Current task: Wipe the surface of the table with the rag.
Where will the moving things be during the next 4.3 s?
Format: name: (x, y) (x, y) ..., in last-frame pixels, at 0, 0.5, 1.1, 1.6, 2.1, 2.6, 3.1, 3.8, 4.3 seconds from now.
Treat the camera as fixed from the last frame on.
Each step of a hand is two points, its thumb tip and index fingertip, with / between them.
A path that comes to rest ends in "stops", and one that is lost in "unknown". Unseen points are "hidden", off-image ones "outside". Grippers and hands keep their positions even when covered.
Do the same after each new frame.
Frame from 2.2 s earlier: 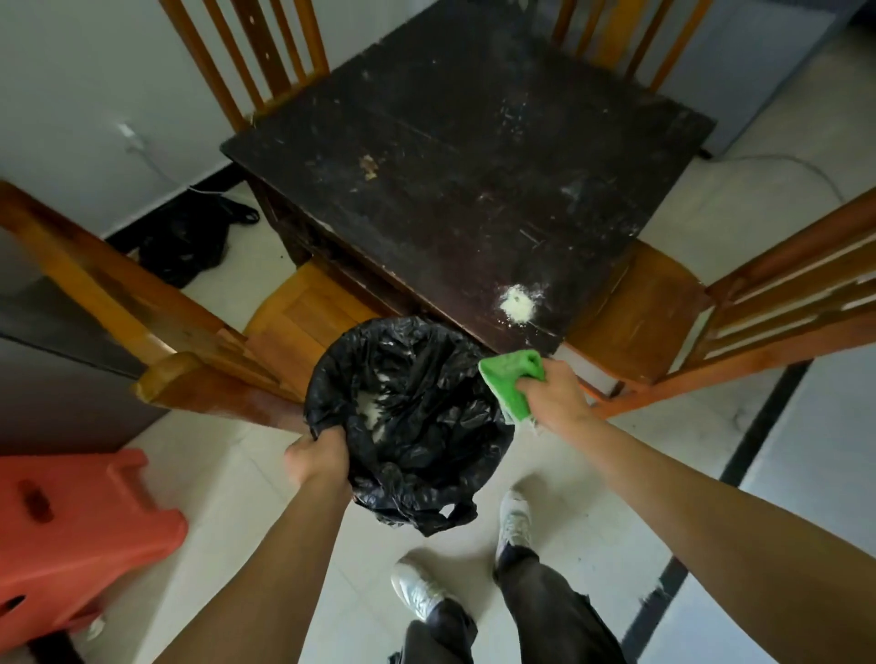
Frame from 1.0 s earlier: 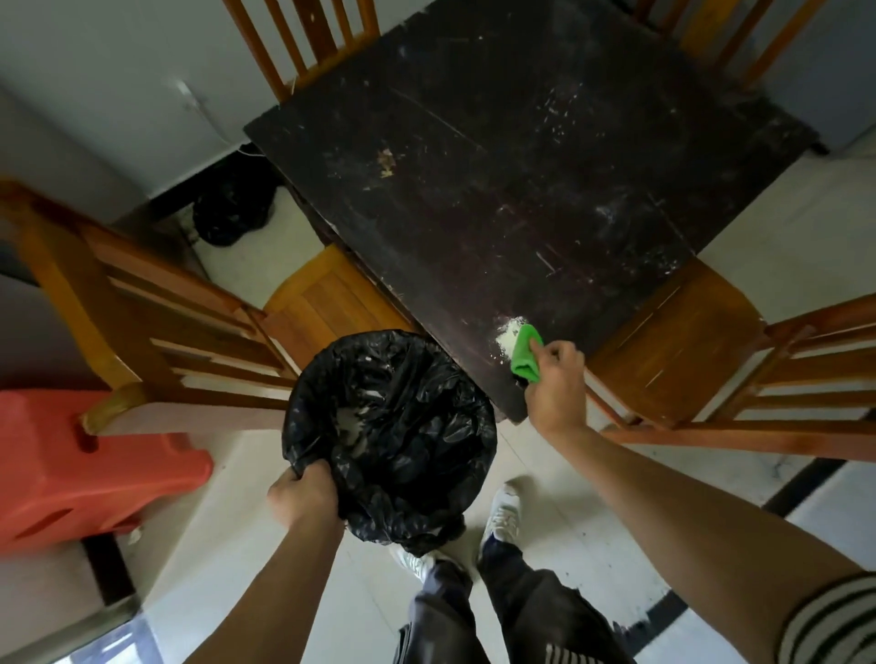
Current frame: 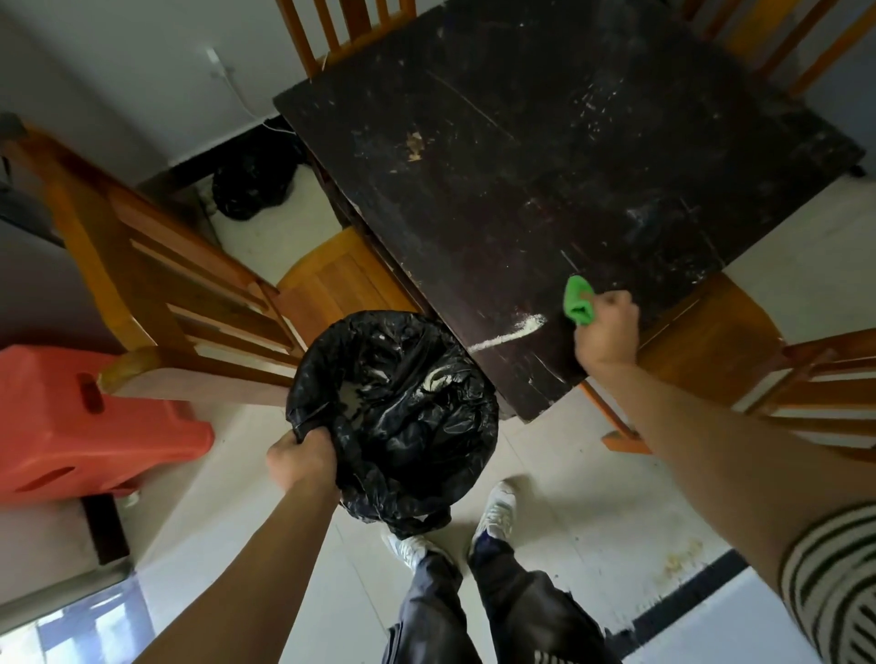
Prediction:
trash can with black liner: (393, 415) (393, 414) (395, 412) (389, 411) (387, 409) (379, 397) (385, 387) stops
green rag: (578, 300) (482, 363) (493, 332) (554, 270) (476, 307) (445, 323) (556, 210) (416, 190) (441, 165)
left hand: (320, 441)/(327, 441) (319, 436)/(323, 438) (320, 434)/(324, 437) (313, 434)/(313, 440) (309, 423)/(311, 427) (300, 398)/(306, 400) (305, 410)/(314, 410) (319, 430)/(326, 430) (318, 426)/(327, 424)
right hand: (584, 325)/(595, 308) (500, 382)/(484, 347) (516, 362)/(500, 322) (558, 289)/(562, 269) (494, 321)/(483, 296) (470, 348)/(451, 318) (561, 232)/(566, 226) (429, 198)/(423, 185) (448, 171)/(447, 164)

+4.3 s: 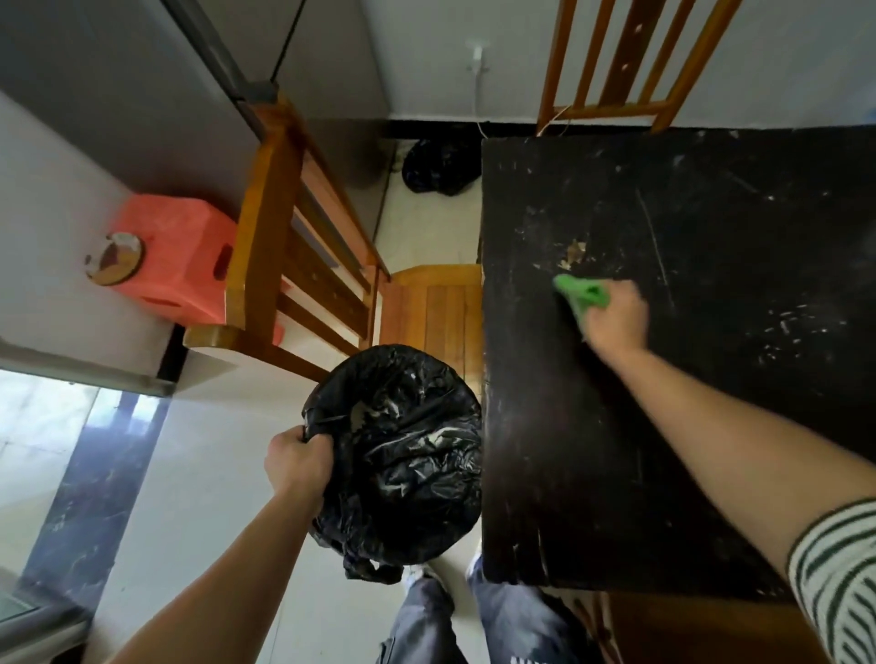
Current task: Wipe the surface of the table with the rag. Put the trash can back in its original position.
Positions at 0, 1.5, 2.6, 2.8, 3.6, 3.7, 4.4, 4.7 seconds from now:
trash can with black liner: (394, 455) (21, 644) (24, 375) (59, 361) (165, 365) (159, 363) (110, 338) (110, 338)
green rag: (580, 294) (154, 546) (93, 323) (120, 327) (185, 344) (182, 343) (121, 312) (122, 233)
left hand: (317, 450)/(323, 456) outside outside outside/(6, 396) (120, 394)/(129, 388) (115, 394)/(121, 387) (68, 345)/(62, 339) (58, 290)/(59, 286)
right hand: (582, 305)/(587, 296) (143, 546)/(155, 541) (75, 321)/(96, 324) (103, 322)/(124, 325) (182, 341)/(182, 339) (178, 340)/(179, 339) (120, 310)/(115, 308) (119, 226)/(124, 224)

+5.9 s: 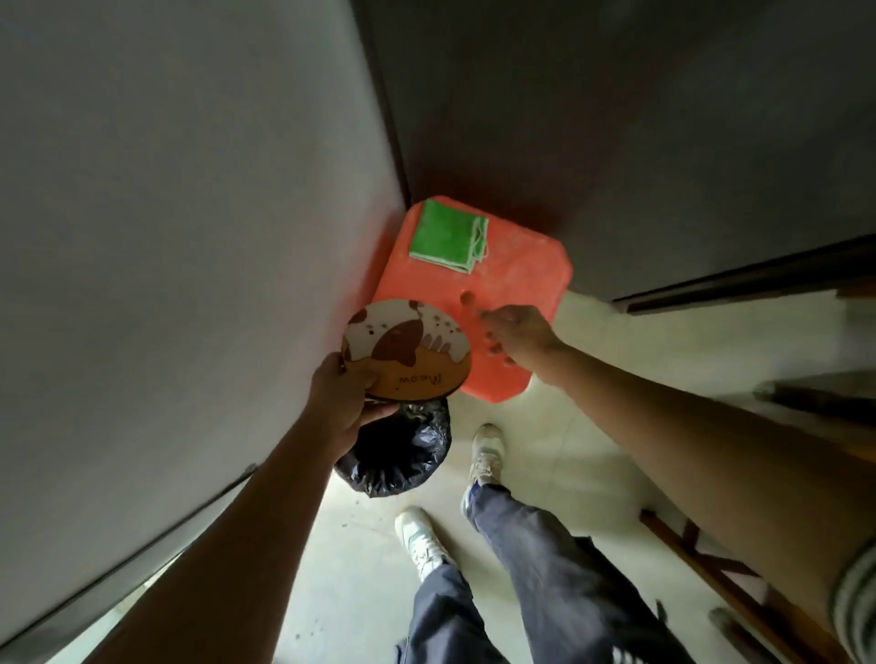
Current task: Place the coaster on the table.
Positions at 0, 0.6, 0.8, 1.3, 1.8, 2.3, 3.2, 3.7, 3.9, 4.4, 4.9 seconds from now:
orange Meow cat coaster: (407, 350) (445, 623) outside outside outside outside outside outside outside outside outside
left hand: (376, 373)/(374, 355) (384, 659)/(398, 586) outside outside outside outside outside outside outside outside outside
right hand: (475, 311)/(478, 333) (490, 634)/(508, 581) outside outside outside outside outside outside outside outside outside

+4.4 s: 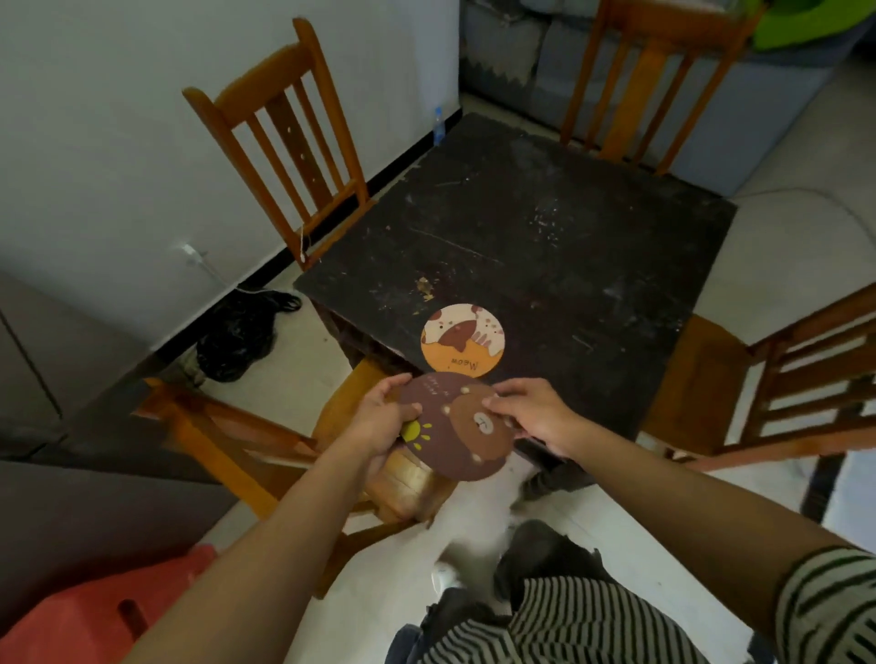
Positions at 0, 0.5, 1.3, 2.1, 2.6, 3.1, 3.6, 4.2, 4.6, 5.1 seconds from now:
brown bear coaster: (456, 426) (573, 403) (632, 316) (637, 309) (647, 297) stops
blue dog coaster: hidden hidden (583, 335) (608, 361) (725, 324) outside outside outside outside (839, 142)
left hand: (420, 403)/(417, 377) (544, 382)/(546, 355) (581, 336)/(577, 326) (600, 349)/(597, 342) (705, 307)/(715, 295) outside outside outside outside (835, 131)/(830, 137)
right hand: (484, 398)/(484, 396) (599, 393)/(608, 365) (666, 297)/(668, 295) (676, 295)/(691, 291) (774, 293)/(758, 312) outside outside outside outside (857, 107)/(865, 102)

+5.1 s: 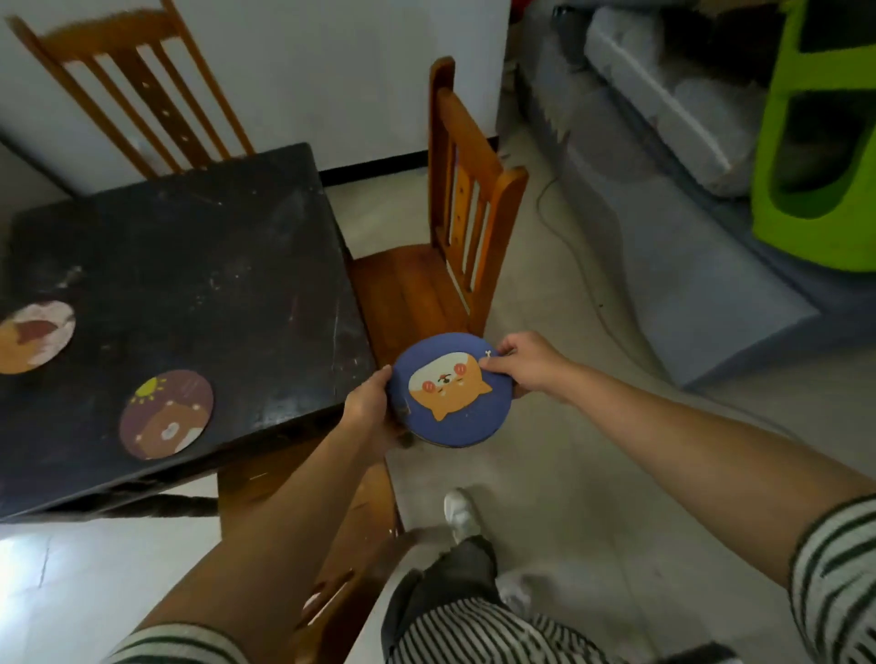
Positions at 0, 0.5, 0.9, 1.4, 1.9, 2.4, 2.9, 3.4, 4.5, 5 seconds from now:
blue dog coaster: (450, 389) (389, 307) (308, 295) (303, 264) (298, 271) (288, 257) stops
yellow rabbit coaster: hidden (332, 308) (267, 309) (270, 307) (267, 289) (304, 253) (403, 71) outside outside (248, 44)
left hand: (391, 370)/(410, 374) (330, 301)/(333, 298) (247, 309)/(247, 303) (244, 314)/(245, 311) (239, 295)/(240, 293) (272, 256)/(269, 252) (366, 83)/(348, 86) outside outside/(312, 5) (252, 54)/(242, 58)
right hand: (480, 362)/(493, 362) (405, 272)/(408, 268) (318, 256)/(316, 253) (305, 224)/(304, 225) (298, 231)/(294, 221) (289, 213)/(303, 231) (415, 40)/(413, 48) outside outside (227, 33)/(225, 37)

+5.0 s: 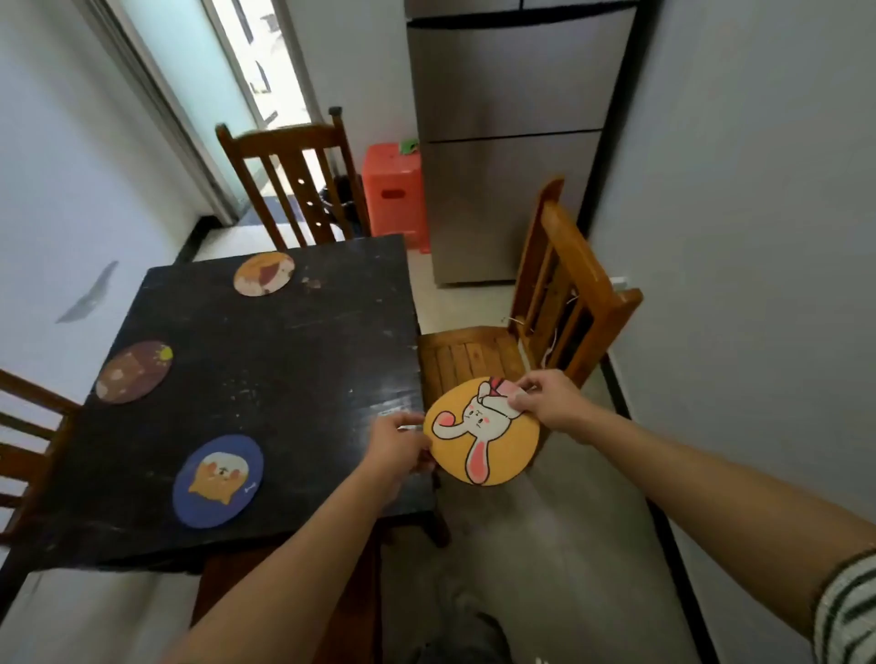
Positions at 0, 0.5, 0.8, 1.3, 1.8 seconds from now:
yellow rabbit coaster: (482, 431) (397, 372) (371, 353) (373, 344) (374, 343)
left hand: (430, 441)/(429, 425) (357, 395)/(353, 386) (344, 378)/(336, 376) (345, 387)/(317, 397) (347, 389)/(316, 393)
right hand: (508, 398)/(510, 394) (412, 337)/(410, 337) (376, 323)/(375, 325) (374, 314)/(372, 311) (376, 318)/(371, 314)

